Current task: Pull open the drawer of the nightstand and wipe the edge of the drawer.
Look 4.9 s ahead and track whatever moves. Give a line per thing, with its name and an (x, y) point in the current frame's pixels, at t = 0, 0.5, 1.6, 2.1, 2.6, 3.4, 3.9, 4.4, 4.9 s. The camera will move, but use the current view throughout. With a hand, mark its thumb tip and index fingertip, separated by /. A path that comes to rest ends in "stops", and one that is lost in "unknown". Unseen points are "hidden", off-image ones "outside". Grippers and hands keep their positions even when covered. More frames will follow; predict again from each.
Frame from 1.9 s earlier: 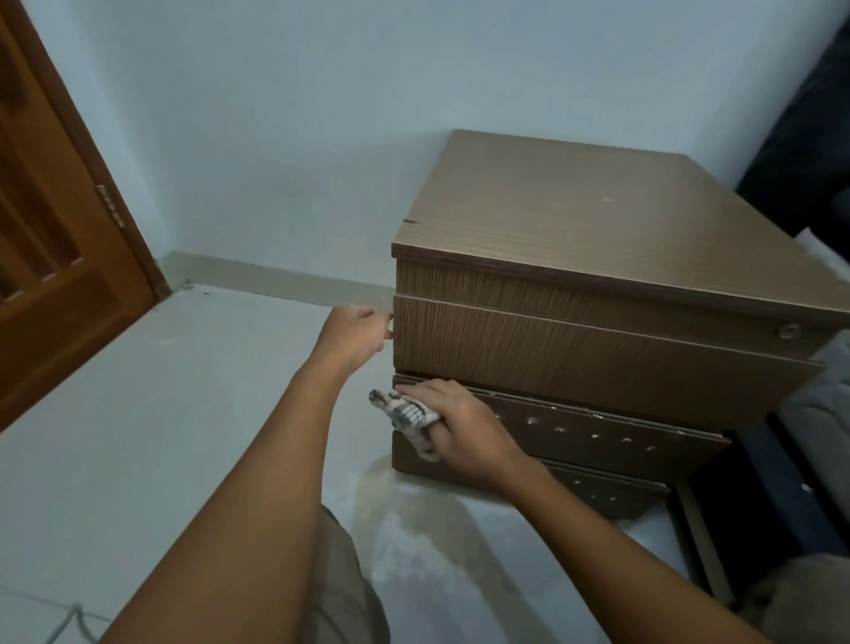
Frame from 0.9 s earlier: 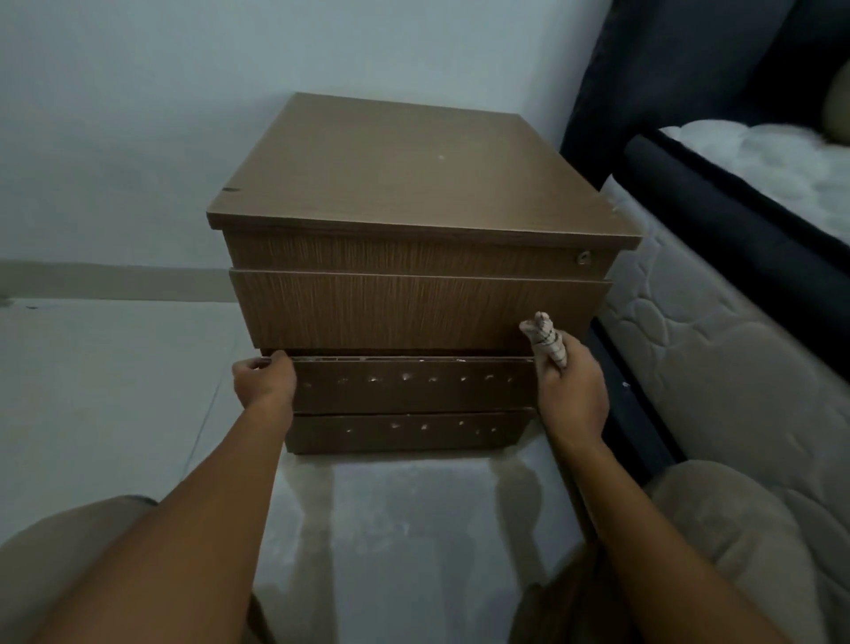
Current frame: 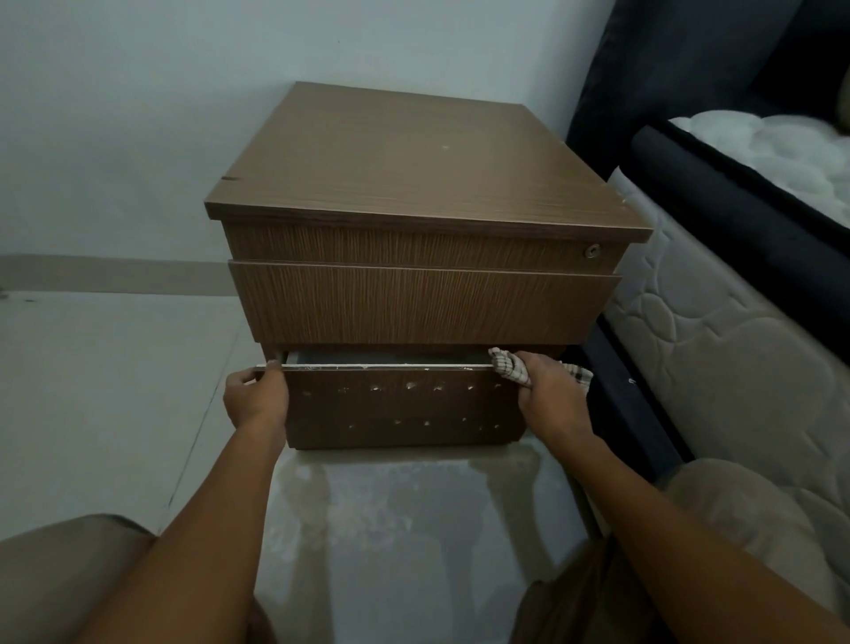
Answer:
white checkered cloth: (515, 368) (379, 371) (274, 338) (216, 372) (319, 354) (528, 391) (570, 367) (505, 370) (406, 377)
brown wooden drawer: (412, 396) (461, 390) (416, 392) (418, 389) (427, 391) (413, 378) (415, 377) (410, 376) (430, 375)
left hand: (272, 362)/(262, 367) (255, 365)/(270, 375) (213, 393)/(261, 381) (217, 386)/(247, 376) (255, 363)/(262, 372) (264, 351)/(264, 359) (265, 350)/(268, 355) stops
right hand: (523, 383)/(514, 357) (394, 383)/(383, 351) (282, 355)/(269, 325) (238, 378)/(215, 360) (315, 344)/(301, 336) (527, 387)/(531, 378) (560, 365)/(577, 361) (484, 366)/(524, 368) (382, 382)/(426, 370)

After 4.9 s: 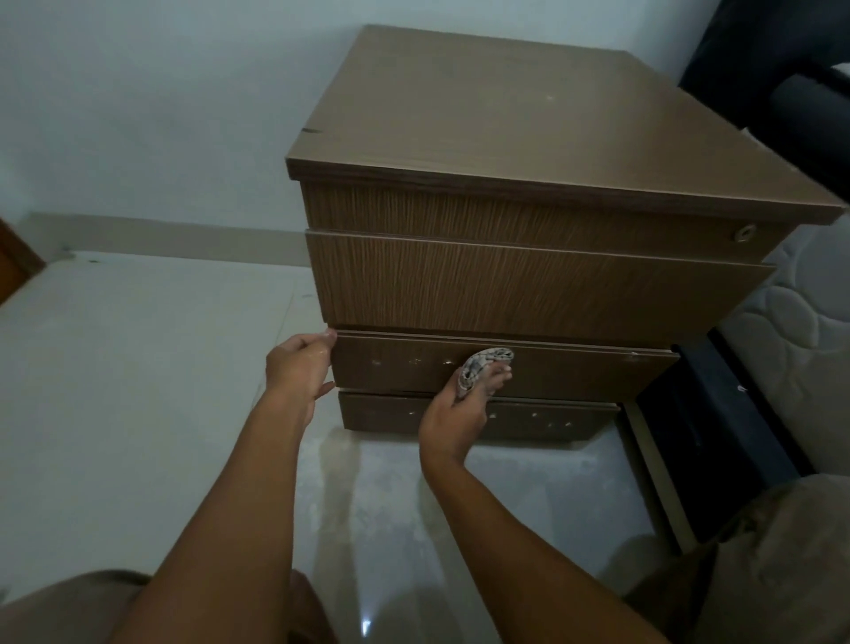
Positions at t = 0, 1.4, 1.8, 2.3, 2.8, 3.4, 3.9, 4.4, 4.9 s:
white checkered cloth: (481, 368) (330, 369) (411, 413) (529, 430) (580, 447) (616, 419) (587, 431) (504, 430) (408, 428)
brown wooden drawer: (518, 372) (504, 369) (486, 371) stops
brown wooden drawer: (494, 421) (494, 421) (494, 421) (469, 427) (482, 423) (481, 445) (477, 444) (468, 444) (481, 447)
left hand: (332, 328)/(336, 334) (326, 325)/(327, 340) (327, 368)/(333, 373) (364, 396)/(342, 402) (369, 386)/(343, 392) (365, 404)/(339, 409) (365, 410)/(338, 410) (365, 412)/(340, 411) (325, 418)/(339, 423)
right hand: (454, 372)/(503, 362) (321, 372)/(312, 372) (420, 395)/(411, 390) (526, 420)/(532, 411) (586, 439)/(591, 432) (624, 443)/(626, 407) (592, 445)/(579, 420) (508, 447)/(500, 413) (417, 446)/(406, 409)

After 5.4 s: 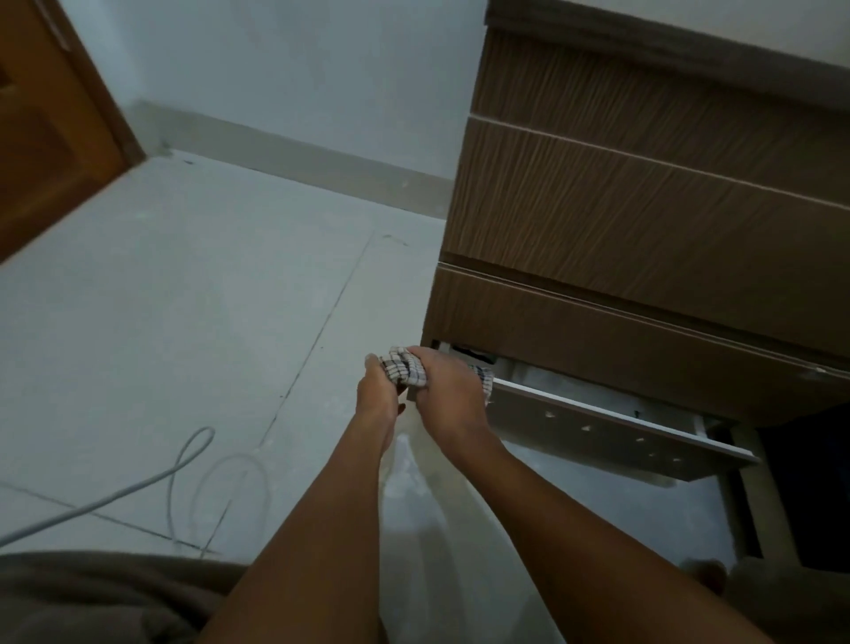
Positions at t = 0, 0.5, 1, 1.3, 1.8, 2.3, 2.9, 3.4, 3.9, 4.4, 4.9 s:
white checkered cloth: (409, 369) (436, 372) (513, 425) (593, 459) (726, 467) (672, 436) (505, 396) (414, 378) (431, 412) (415, 378) (479, 299)
brown wooden drawer: (564, 429) (570, 429) (574, 420) (572, 408) (573, 402) (566, 395) (564, 400) (566, 397) (565, 399) (587, 416) (587, 416)
left hand: (373, 358)/(404, 361) (381, 372)/(417, 367) (418, 352)/(418, 359) (423, 341)/(416, 350) (424, 337)/(416, 344) (425, 334)/(418, 344) (425, 336)/(421, 342) (424, 334)/(419, 340) (424, 334)/(415, 338) (399, 333)/(408, 349) (458, 262)/(461, 278)
right hand: (417, 379)/(402, 353) (438, 382)/(425, 359) (513, 423)/(506, 412) (597, 456)/(597, 450) (721, 471)/(733, 466) (654, 434)/(655, 433) (498, 397)/(502, 392) (407, 388)/(397, 381) (442, 407)/(439, 407) (418, 369)/(413, 355) (487, 265)/(466, 252)

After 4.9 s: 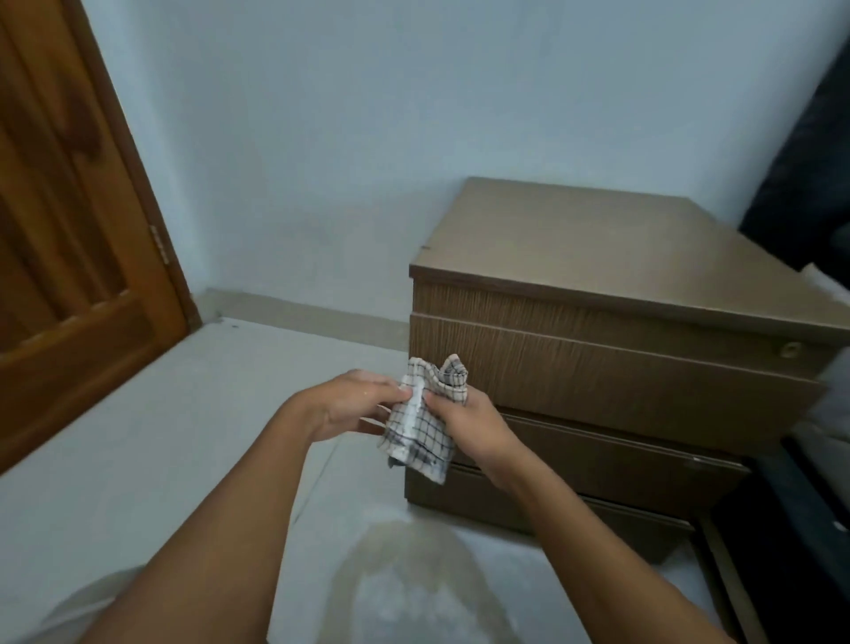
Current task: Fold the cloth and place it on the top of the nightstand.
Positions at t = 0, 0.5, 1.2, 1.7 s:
white checkered cloth: (425, 417) (473, 268) (478, 244) (479, 235)
left hand: (410, 394)/(415, 404) (455, 235)/(460, 247) (459, 212)/(462, 215) (461, 247)/(461, 223)
right hand: (425, 395)/(413, 388) (494, 253)/(483, 238) (502, 217)/(516, 205) (481, 247)/(486, 234)

